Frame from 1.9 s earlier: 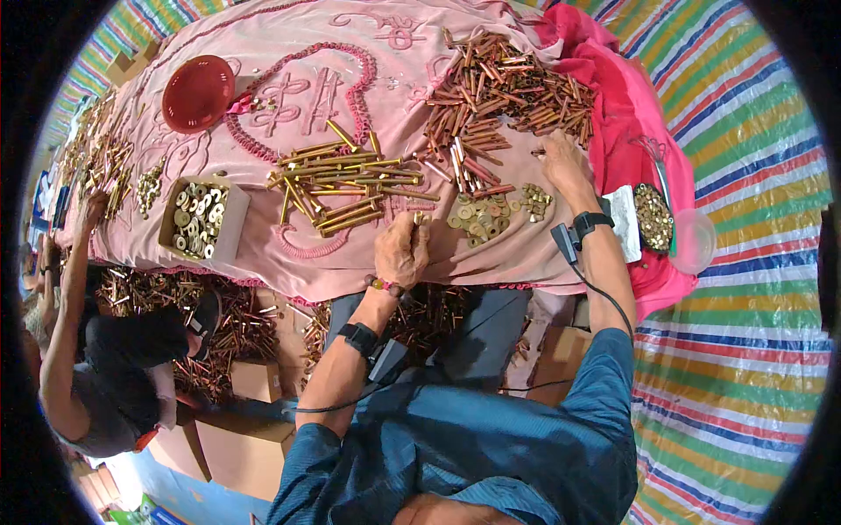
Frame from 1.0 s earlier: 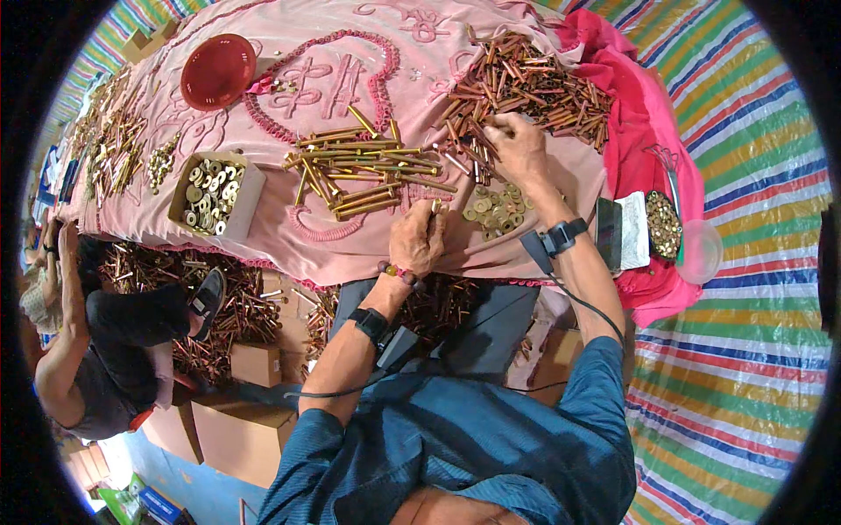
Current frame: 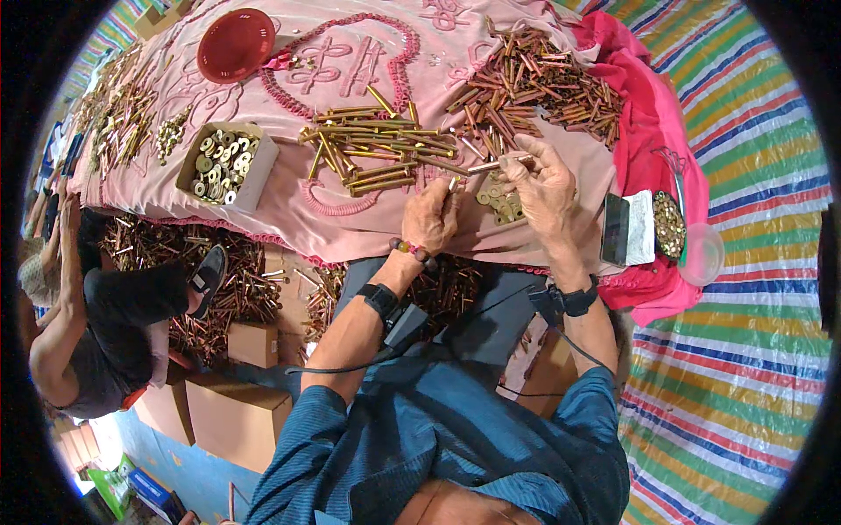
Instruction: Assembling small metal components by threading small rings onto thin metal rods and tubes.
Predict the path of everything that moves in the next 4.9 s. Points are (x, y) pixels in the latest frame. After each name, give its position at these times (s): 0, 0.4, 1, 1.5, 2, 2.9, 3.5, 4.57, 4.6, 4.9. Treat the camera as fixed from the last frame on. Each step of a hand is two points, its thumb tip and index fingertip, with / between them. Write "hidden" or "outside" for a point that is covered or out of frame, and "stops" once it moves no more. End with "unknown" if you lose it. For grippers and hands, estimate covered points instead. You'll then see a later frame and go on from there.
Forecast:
brass bolt: (452, 186) (448, 187) (450, 188) (453, 188) (454, 190) (431, 184) (443, 183) (455, 185) (455, 184) (454, 177)
copper sleeve tube: (494, 164) (539, 170) (536, 194) (533, 214) hidden hidden hidden hidden hidden hidden
brass washer: hidden hidden (493, 177) (492, 172) (461, 179) hidden hidden hidden hidden hidden
right hand: (504, 159)/(510, 140) (539, 151)/(534, 131) (491, 180)/(504, 174) (498, 172)/(498, 180) (471, 171)/(472, 182) (461, 185)/(460, 175) (465, 170)/(463, 177) (491, 123)/(476, 121) (492, 120)/(476, 120) (486, 114)/(469, 115)

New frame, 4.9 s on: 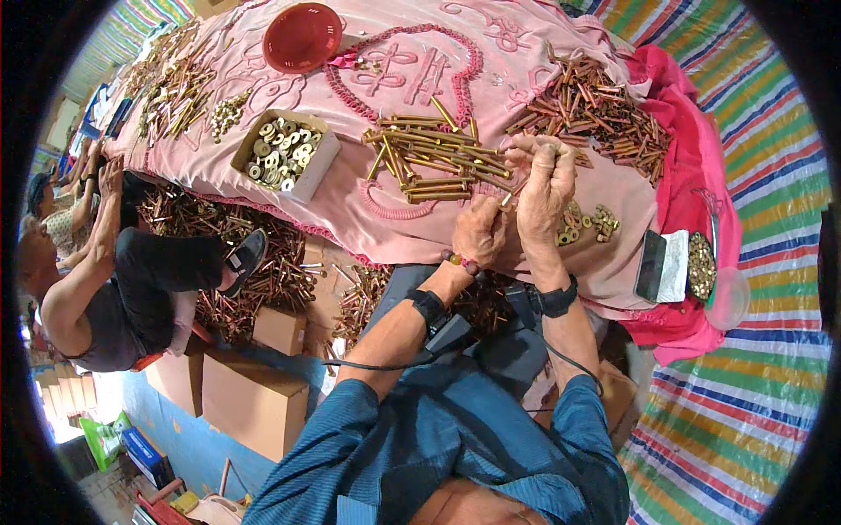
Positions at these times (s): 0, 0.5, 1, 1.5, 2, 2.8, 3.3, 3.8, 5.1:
left hand: (500, 215)/(497, 211) (508, 222)/(502, 193) (501, 210)/(493, 207) (499, 206)/(493, 204) (502, 216)/(499, 211) (498, 224)/(500, 215) (497, 225)/(499, 209) stops
right hand: (546, 145)/(529, 144) (506, 193)/(505, 178) (582, 210)/(585, 208) (537, 212)/(546, 209) (525, 206)/(525, 199) (506, 205)/(515, 197) (508, 203)/(511, 190) (506, 204)/(512, 194) (501, 202)/(519, 194)

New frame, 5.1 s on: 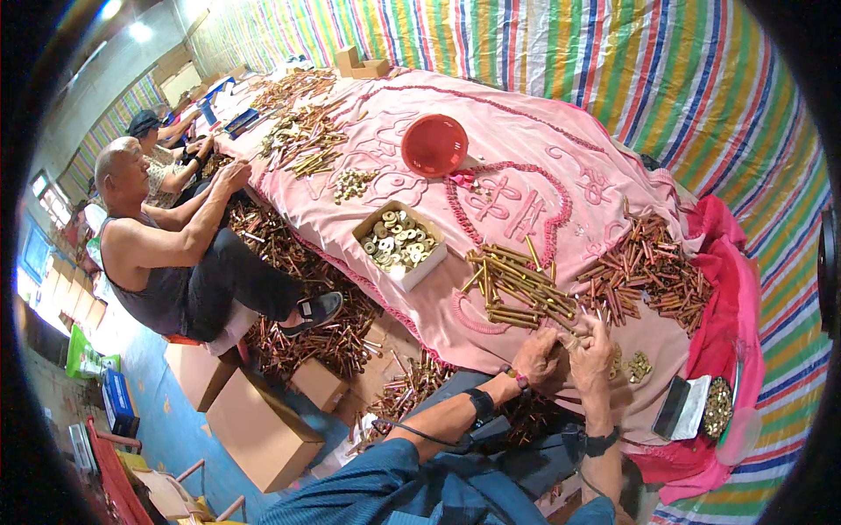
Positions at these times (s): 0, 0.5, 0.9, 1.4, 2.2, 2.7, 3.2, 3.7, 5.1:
brass bolt: (562, 336) (565, 344) hidden hidden (553, 328) (545, 326) (557, 332) stops
brass washer: hidden hidden hidden hidden hidden (592, 350) (587, 344) (565, 327) hidden
copper sleeve tube: hidden hidden hidden (596, 327) (599, 342) (600, 352) hidden hidden (586, 327)
left hand: (557, 351)/(561, 340) (563, 352)/(562, 345) (563, 359)/(551, 358) (564, 347)/(549, 357) (550, 341)/(559, 328) (551, 330)/(550, 326) (557, 341)/(553, 338) (554, 344)/(557, 337) (559, 341)/(560, 333)
right hand: (562, 333)/(577, 330) (568, 341)/(582, 345) (596, 355)/(599, 360) (599, 325)/(605, 322) (571, 348)/(572, 352) (595, 349)/(600, 346) (586, 342)/(590, 342) (572, 317)/(572, 322) (606, 317)/(602, 320)

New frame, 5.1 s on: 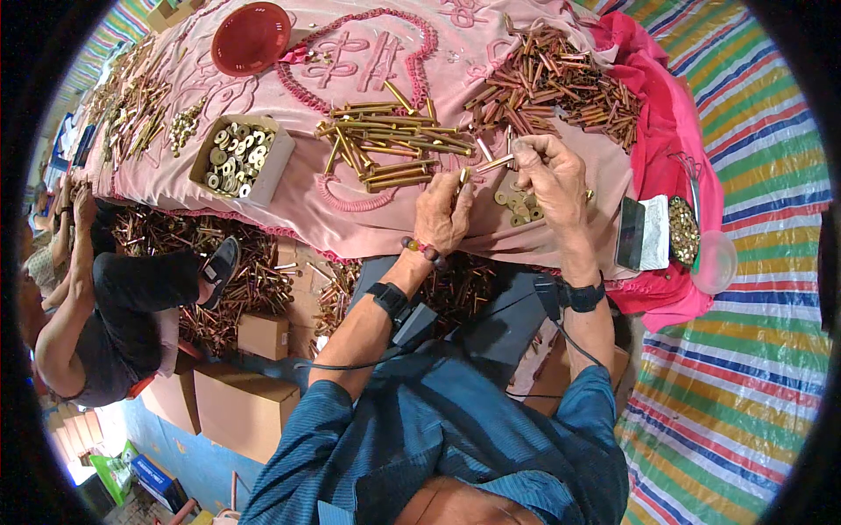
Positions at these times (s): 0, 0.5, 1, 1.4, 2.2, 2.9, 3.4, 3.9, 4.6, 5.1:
brass bolt: (463, 179) (468, 184) (463, 176) (454, 177) (442, 166) (445, 171) (442, 177) (447, 183) (462, 181) (466, 188)
brass washer: hidden hidden hidden hidden (513, 188) (485, 187) (485, 187) (485, 187) (485, 187) hidden
small brass nut: hidden hidden hidden hidden hidden (576, 205) (566, 206) (572, 204) (492, 172) (469, 177)
left hand: (468, 187)/(467, 178) (472, 190)/(470, 178) (468, 190)/(463, 172) (465, 186)/(457, 169) (456, 176)/(457, 187) (460, 184)/(451, 191) (456, 187)/(448, 192) (454, 193)/(449, 196) (462, 196)/(458, 193) (464, 202)/(462, 193)
right hand: (517, 145)/(513, 149) (478, 148)/(485, 140) (531, 185)/(534, 178) (517, 186)/(524, 179) (513, 181)/(514, 179) (576, 204)/(577, 198) (568, 209)/(575, 207) (572, 213)/(578, 206) (500, 183)/(494, 169) (473, 180)/(473, 161)

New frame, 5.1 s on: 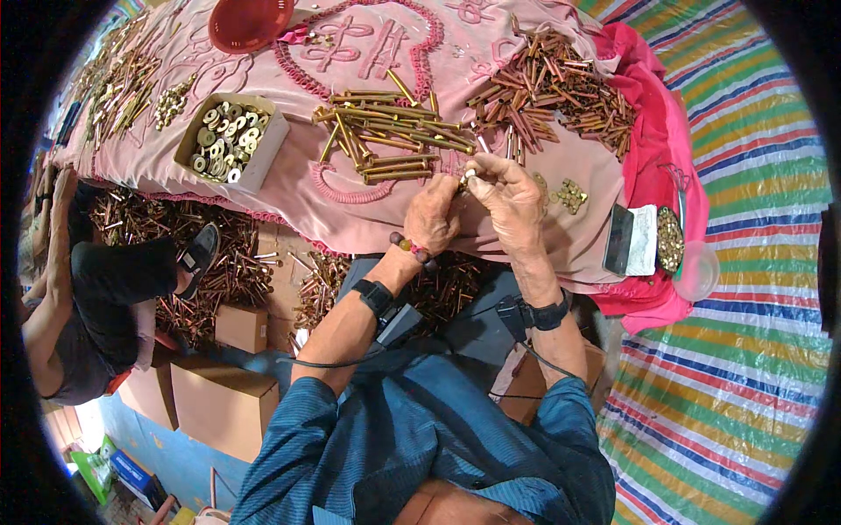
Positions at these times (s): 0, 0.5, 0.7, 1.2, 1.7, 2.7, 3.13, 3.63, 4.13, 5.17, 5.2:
left hand: (459, 199)/(459, 190) (458, 199)/(460, 187) (459, 199)/(461, 188) (459, 200)/(463, 186) (460, 199)/(463, 187) (450, 202)/(455, 189) (457, 201)/(462, 188) (451, 201)/(456, 190) (452, 207)/(458, 192) (467, 214)/(463, 208) (468, 213)/(464, 207)
right hand: (474, 178)/(475, 158) (480, 179)/(471, 157) (484, 178)/(475, 157) (475, 181)/(466, 164) (471, 180)/(473, 168) (462, 184)/(463, 172) (456, 186)/(473, 177) (460, 182)/(476, 180) (452, 188)/(477, 182) (436, 161)/(435, 152) (439, 161)/(439, 153)

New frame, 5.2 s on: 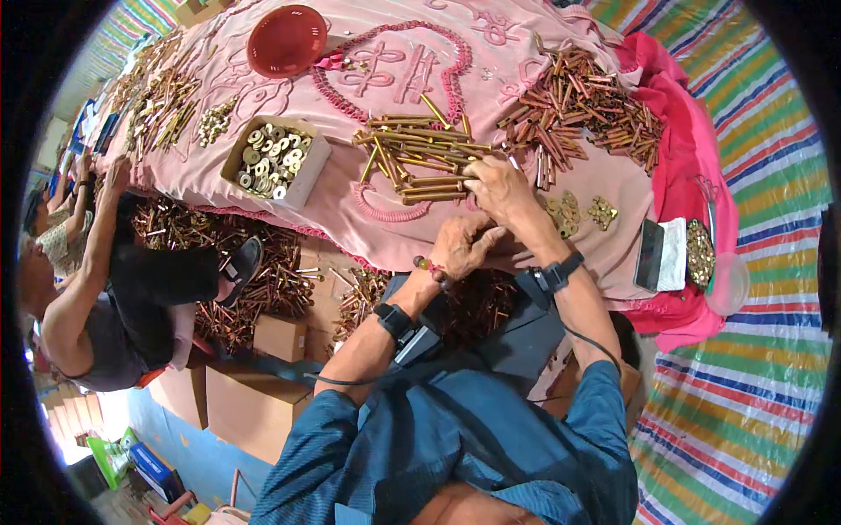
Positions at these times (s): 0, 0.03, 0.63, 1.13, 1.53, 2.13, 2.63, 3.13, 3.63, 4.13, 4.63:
brass washer: hidden hidden (514, 204) (511, 204) (497, 187) (482, 198) hidden hidden hidden hidden hidden
brass bolt: (447, 182) (449, 182) (476, 191) (481, 194) (488, 197) (483, 191) (473, 192) (480, 189) (478, 189) (482, 191) (490, 192)
small brass nut: hidden hidden hidden hidden hidden hidden hidden hidden hidden (587, 201) (511, 184)
left hand: (500, 231)/(497, 226) (501, 230)/(497, 225) (480, 202)/(479, 189) (484, 202)/(481, 204) (486, 209)/(483, 207) (485, 205)/(484, 178) (488, 198)/(486, 191) (489, 202)/(486, 188) (484, 203)/(482, 192) (490, 203)/(485, 199) (486, 208)/(491, 191)
right hand: (470, 180)/(469, 172) (473, 181)/(473, 172) (518, 216)/(519, 216) (512, 198)/(516, 193) (505, 181)/(502, 185) (586, 200)/(593, 198) (559, 201)/(565, 197) (542, 198)/(544, 193) (598, 197)/(605, 193) (589, 203)/(596, 202) (515, 186)/(507, 174)

